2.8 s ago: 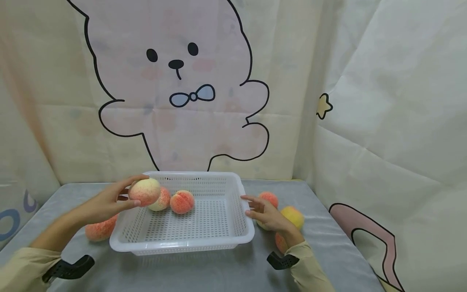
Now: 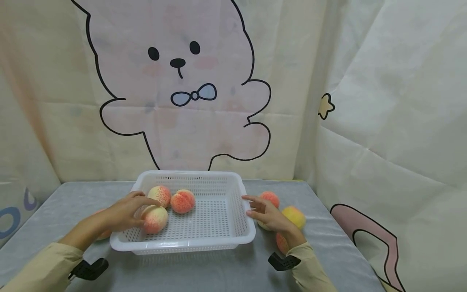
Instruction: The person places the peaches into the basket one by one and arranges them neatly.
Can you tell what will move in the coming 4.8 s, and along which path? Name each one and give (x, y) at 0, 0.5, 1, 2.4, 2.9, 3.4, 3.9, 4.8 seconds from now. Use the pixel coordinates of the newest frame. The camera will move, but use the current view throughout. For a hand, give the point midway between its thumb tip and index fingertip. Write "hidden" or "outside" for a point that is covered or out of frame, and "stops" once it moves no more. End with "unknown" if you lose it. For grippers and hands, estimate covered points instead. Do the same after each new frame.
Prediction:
left hand: (157, 217) (159, 216) (154, 207) (122, 199) (106, 201) (99, 202) (101, 205) (105, 216)

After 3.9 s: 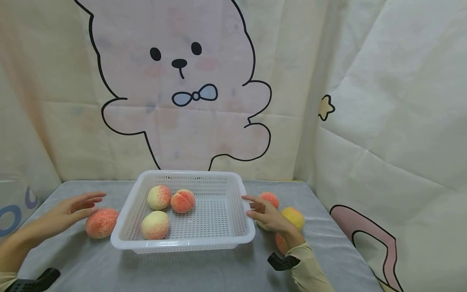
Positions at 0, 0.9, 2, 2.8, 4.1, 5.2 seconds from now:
large red-orange peach: (102, 223) (102, 223) (103, 223) (100, 218) (101, 201) (122, 195)
left hand: (102, 204) (105, 214) (104, 218) (102, 214) (101, 197) (123, 192)

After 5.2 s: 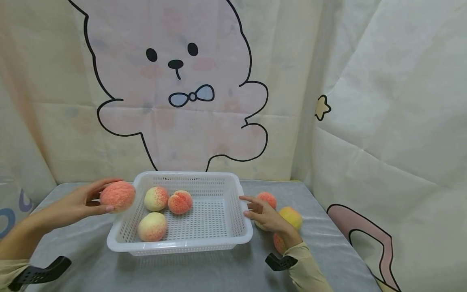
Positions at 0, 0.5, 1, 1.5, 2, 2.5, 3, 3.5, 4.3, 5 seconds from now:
large red-orange peach: (117, 196) (129, 195) (143, 196) (156, 201) (167, 206) (176, 215) (181, 221) (180, 226) stops
left hand: (120, 194) (132, 193) (146, 193) (161, 200) (171, 206) (181, 215) (186, 221) (186, 227) (185, 228) (177, 210)

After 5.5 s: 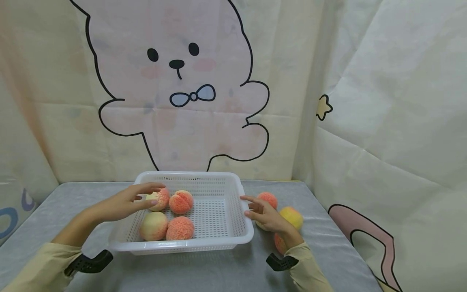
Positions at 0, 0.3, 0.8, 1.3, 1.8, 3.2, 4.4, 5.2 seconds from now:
left hand: (163, 196) (149, 192) (134, 190) (134, 198) stops
right hand: (245, 207) (245, 207) (245, 207) (245, 207) (245, 207) (281, 194) (300, 203) (295, 214)

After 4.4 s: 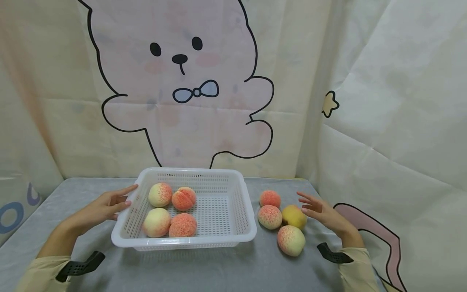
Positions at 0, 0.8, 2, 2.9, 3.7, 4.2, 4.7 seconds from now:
yellow peach: (294, 217) (294, 216) (297, 205) (269, 190) (243, 187) (225, 189) (212, 195)
right hand: (304, 202) (299, 213) (302, 202) (274, 187) (247, 184) (228, 184) (215, 190)

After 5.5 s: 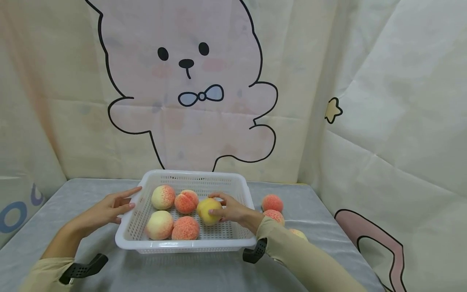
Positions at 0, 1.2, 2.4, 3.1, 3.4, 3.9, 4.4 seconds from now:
yellow peach: (209, 212) (199, 222) stops
right hand: (210, 206) (203, 212) (254, 178) (275, 181) (279, 184) (277, 197) (275, 202)

